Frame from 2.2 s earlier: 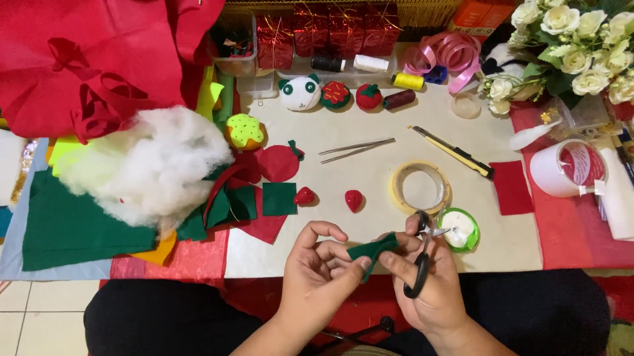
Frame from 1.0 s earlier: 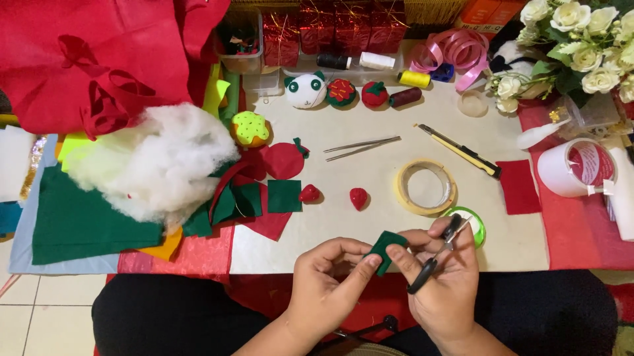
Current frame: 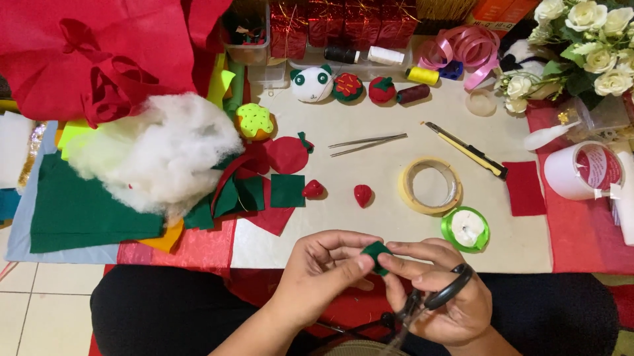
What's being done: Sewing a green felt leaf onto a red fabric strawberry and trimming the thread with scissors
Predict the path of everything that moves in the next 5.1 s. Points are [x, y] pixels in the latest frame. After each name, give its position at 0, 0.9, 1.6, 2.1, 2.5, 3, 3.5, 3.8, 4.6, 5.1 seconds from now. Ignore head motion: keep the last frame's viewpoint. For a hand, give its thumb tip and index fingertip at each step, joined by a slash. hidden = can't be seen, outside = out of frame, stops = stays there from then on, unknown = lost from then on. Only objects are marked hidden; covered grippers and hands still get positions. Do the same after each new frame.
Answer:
small folded green felt piece: [376, 257] [385, 248] [383, 250] [386, 251] [373, 245] [355, 232] [358, 238] [366, 244] [366, 245] [364, 249]
black-handled scissors: [420, 307] [438, 251] [432, 250] [434, 245] [438, 249] [376, 287] [374, 285] [380, 289] stops
left hand: [365, 265]/[374, 244] [377, 270]/[360, 219] [372, 259]/[360, 240] [377, 266]/[367, 243] [364, 256]/[351, 228] [350, 247]/[327, 237] [352, 252]/[326, 247] [360, 259]/[327, 257] [360, 261]/[354, 227] [358, 260]/[357, 247]
right hand: [387, 278]/[423, 275] [396, 264]/[420, 232] [393, 264]/[413, 231] [396, 258]/[418, 227] [399, 261]/[411, 226] [351, 301]/[354, 268] [348, 293]/[361, 285] [351, 299]/[348, 260] [366, 294]/[365, 286] [363, 297]/[361, 280]

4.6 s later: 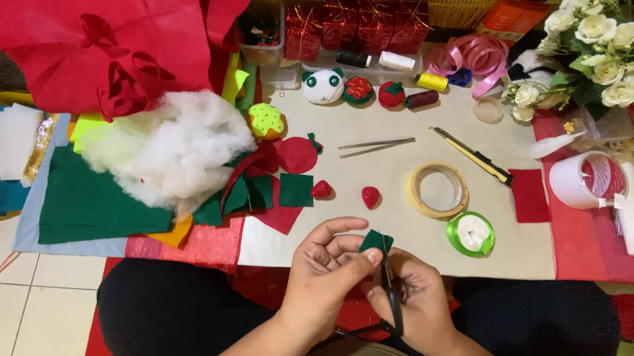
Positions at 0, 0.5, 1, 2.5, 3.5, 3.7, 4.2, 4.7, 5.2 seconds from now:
small folded green felt piece: [376, 244] [375, 248] [375, 254] [379, 260] [374, 269] [376, 275] [373, 257] [388, 254] [388, 285]
black-handled scissors: [389, 287] [390, 287] [392, 292] [397, 291] [397, 298] [398, 302] [395, 283] [435, 246] [425, 256]
left hand: [370, 259]/[365, 226] [368, 259]/[367, 246] [368, 263]/[367, 256] [370, 267]/[370, 256] [366, 276]/[365, 270] [366, 280]/[365, 275] [362, 264]/[363, 258] [379, 252]/[379, 243] [385, 284]/[386, 277]
right hand: [373, 293]/[373, 286] [370, 296]/[369, 279] [368, 300]/[366, 279] [379, 302]/[378, 278] [374, 309]/[395, 308] [374, 316]/[382, 304] [374, 294]/[391, 293] [405, 262]/[407, 250] [399, 286]/[385, 247]

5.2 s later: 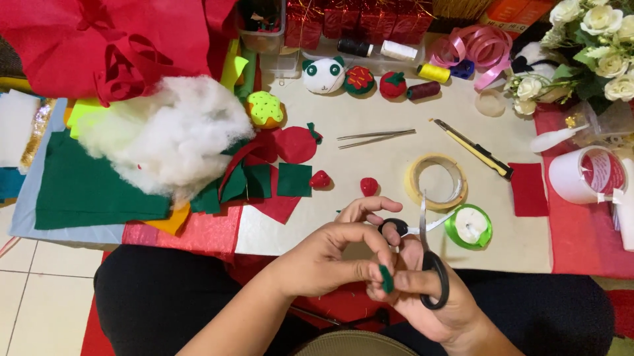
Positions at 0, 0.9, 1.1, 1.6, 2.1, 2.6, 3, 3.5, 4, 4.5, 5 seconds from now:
small folded green felt piece: [386, 278] [402, 246] [389, 240] [376, 236] [373, 236] [378, 237] [375, 239] [379, 245] [383, 251] [381, 255] [383, 259]
black-handled scissors: [423, 249] [471, 258] [444, 261] [391, 283] [389, 284] [390, 282] [388, 282] [393, 284] stops
left hand: [383, 277]/[384, 270] [389, 266]/[396, 255] [377, 256]/[380, 237] [370, 257]/[364, 236] [370, 260]/[363, 239] [373, 262]/[368, 241] [371, 260]/[351, 234] [368, 256]/[340, 229] [370, 261]/[338, 239] [368, 267]/[334, 242] [365, 272]/[336, 244]
right hand: [397, 279]/[384, 240] [408, 267]/[451, 235] [397, 279]/[416, 240] [370, 305]/[360, 252] [366, 296]/[362, 272] [367, 291]/[364, 263] [371, 289]/[376, 278] [369, 289]/[369, 270] [370, 290]/[367, 270] [375, 290]/[380, 286] [382, 296]/[399, 280]

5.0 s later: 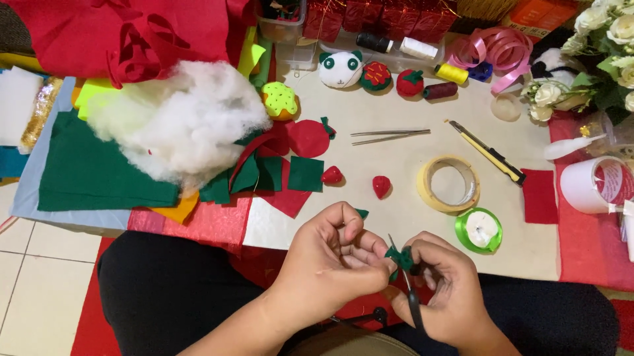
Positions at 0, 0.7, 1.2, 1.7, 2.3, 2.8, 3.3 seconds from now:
small folded green felt piece: [398, 260] [393, 259] [384, 250] [370, 219] [378, 219] [397, 231] [414, 235]
black-handled scissors: [408, 285] [405, 285] [400, 269] [418, 226] [400, 228] [400, 212] [400, 212]
green felt offcut: hidden hidden [394, 247] [371, 194] stops
left hand: [379, 272]/[350, 242] [378, 270]/[347, 243] [370, 258]/[340, 234] [364, 220]/[371, 203] [370, 223]/[374, 211] [391, 240]/[393, 224] [392, 240]/[394, 220]
right hand: [391, 297]/[409, 282] [389, 296]/[414, 289] [388, 283]/[418, 288] [402, 243]/[445, 246] [405, 252]/[419, 252] [414, 239]/[415, 224] [437, 244]/[439, 230]

